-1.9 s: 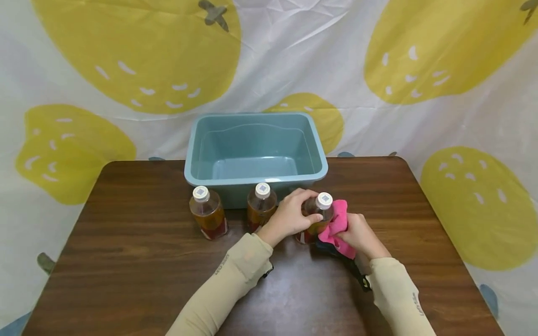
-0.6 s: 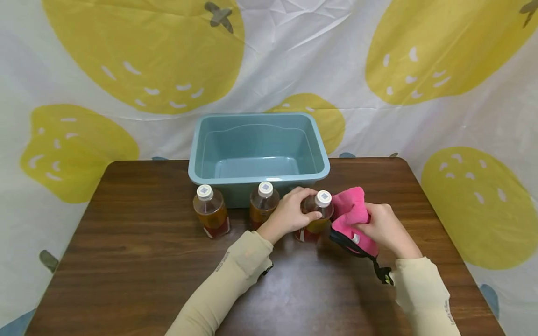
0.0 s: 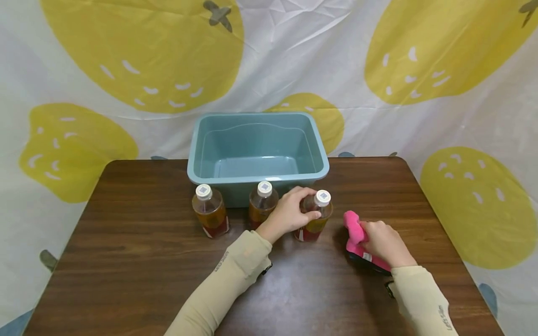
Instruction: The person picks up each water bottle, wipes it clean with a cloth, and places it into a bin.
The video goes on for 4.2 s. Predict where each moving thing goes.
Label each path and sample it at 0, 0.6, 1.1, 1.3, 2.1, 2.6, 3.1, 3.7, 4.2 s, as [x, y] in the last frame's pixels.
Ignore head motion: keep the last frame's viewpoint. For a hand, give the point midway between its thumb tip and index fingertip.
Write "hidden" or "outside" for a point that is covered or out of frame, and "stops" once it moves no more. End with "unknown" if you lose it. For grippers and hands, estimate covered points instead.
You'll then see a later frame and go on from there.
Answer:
right hand: [360, 236] [348, 240] [352, 235] [353, 233] [354, 211] [340, 182] [321, 174] stops

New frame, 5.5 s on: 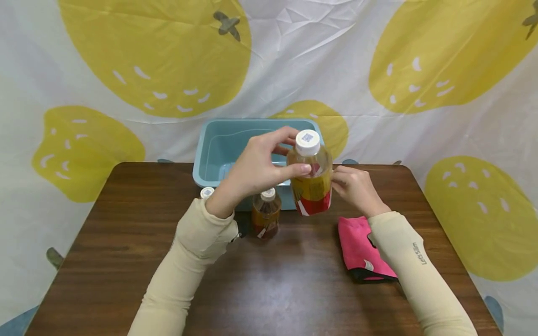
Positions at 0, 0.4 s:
tea bottle with white cap: [310, 175] [291, 122]
left hand: [309, 156] [291, 108]

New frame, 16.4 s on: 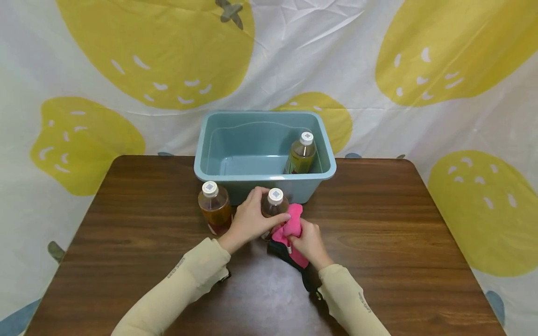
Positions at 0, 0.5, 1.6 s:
pink cloth with black trim: [290, 235] [294, 237] [293, 213]
right hand: [291, 227] [296, 229] [294, 207]

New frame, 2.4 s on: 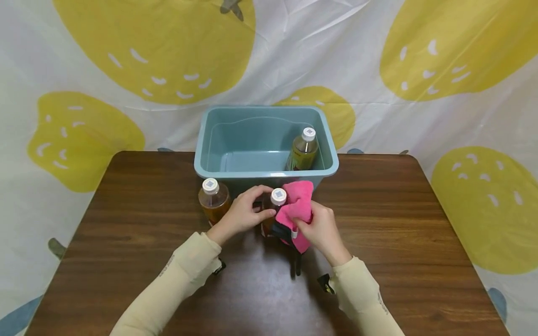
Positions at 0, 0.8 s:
pink cloth with black trim: [294, 216] [291, 235]
right hand: [297, 213] [295, 228]

